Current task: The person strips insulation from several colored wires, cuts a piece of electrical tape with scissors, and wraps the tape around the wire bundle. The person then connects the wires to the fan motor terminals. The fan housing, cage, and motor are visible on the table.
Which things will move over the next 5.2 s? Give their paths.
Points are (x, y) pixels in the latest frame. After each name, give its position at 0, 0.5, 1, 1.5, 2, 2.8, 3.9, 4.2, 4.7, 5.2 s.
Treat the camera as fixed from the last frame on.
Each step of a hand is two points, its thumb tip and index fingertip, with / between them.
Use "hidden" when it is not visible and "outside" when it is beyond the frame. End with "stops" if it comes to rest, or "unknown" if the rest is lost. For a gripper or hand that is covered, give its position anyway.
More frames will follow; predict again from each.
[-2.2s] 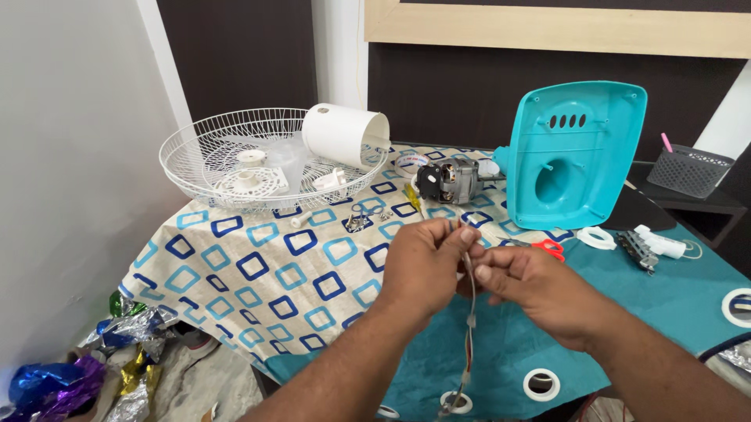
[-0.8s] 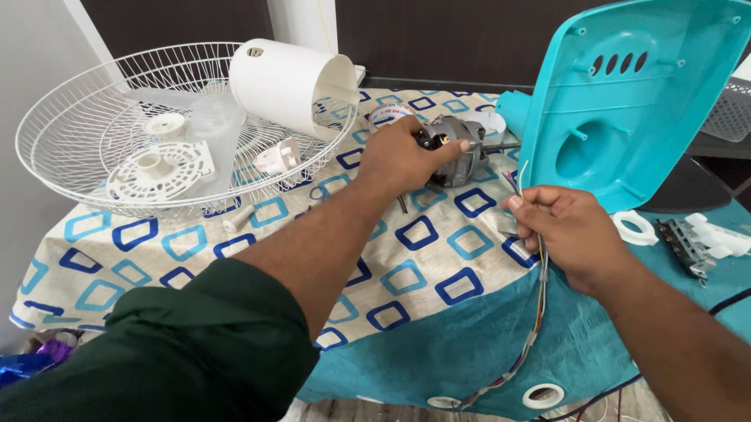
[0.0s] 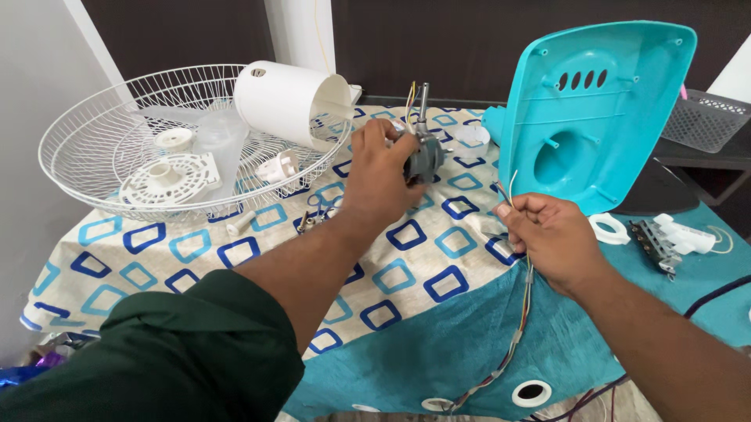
multicolored wire bundle: (526, 305) (527, 307) (529, 307) (530, 308) (524, 310) (486, 299) (489, 298) (490, 300) (491, 297) (487, 291)
metal fan motor: (418, 158) (411, 158) (403, 153) (402, 155) (390, 153) stops
left hand: (421, 187)/(418, 151) (391, 182)/(411, 144) (422, 171)/(408, 134) (430, 194)/(438, 174) (424, 196)/(436, 171) (425, 186)/(409, 177) (430, 192)/(434, 197) (438, 187)/(437, 201) (426, 193)/(437, 190) (429, 188)/(433, 198)
right hand: (500, 210)/(497, 218) (500, 213)/(496, 220) (499, 212)/(496, 221) (494, 213)/(490, 221) (478, 213)/(486, 208) (450, 200)/(458, 204) (444, 197)/(439, 206) (443, 202)/(439, 210) (446, 198)/(439, 206) (465, 182)/(463, 187)

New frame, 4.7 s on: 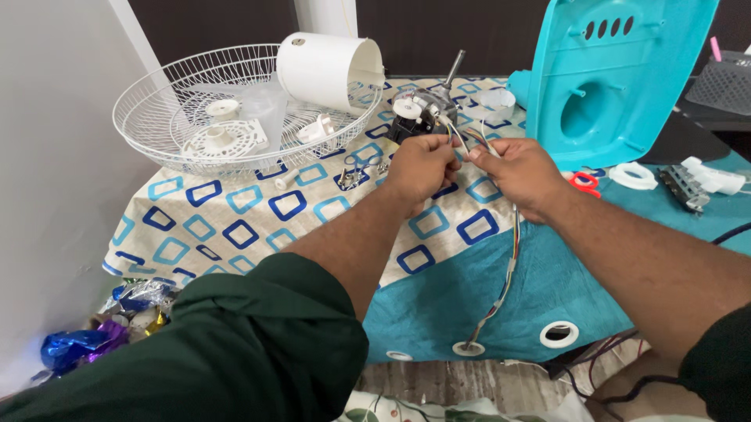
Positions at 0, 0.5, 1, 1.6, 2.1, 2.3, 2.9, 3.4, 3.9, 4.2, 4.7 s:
multicolored wire bundle: (516, 244) (513, 239) (512, 246) (511, 247) (510, 243) (511, 241) (511, 236) (478, 238) stops
left hand: (454, 151)/(464, 148) (457, 145)/(460, 155) (446, 150)/(462, 147) (462, 131)/(469, 141) (473, 151)/(466, 143) (469, 151)/(460, 136) (465, 147)/(459, 130) (467, 152)/(460, 135) (468, 136)/(471, 129) (465, 113)/(451, 136) (448, 109)/(448, 93)
right hand: (473, 153)/(467, 162) (492, 138)/(489, 144) (482, 160)/(474, 163) (475, 171)/(472, 165) (476, 163)/(474, 163) (479, 159)/(478, 159) (479, 158)/(472, 164) (478, 157)/(478, 161) (481, 168)/(480, 158) stops

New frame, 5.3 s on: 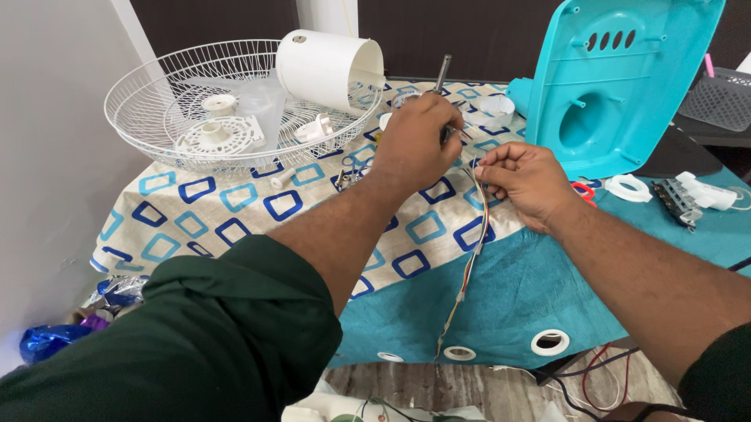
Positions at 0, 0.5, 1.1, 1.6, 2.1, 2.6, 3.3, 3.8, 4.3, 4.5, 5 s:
left hand: (454, 136)/(456, 127) (454, 140)/(459, 132) (460, 152)/(465, 141) (462, 151)/(458, 149) (457, 150)/(457, 150) (462, 146)/(461, 146) stops
right hand: (479, 171)/(481, 166) (479, 172)/(478, 164) (478, 171)/(478, 164) (479, 170)/(479, 162) (468, 155)/(472, 152) (467, 154)/(469, 151) (466, 156)/(470, 149) (467, 154)/(472, 148) (479, 148)/(471, 130) (469, 144)/(463, 129) (471, 139)/(468, 132)

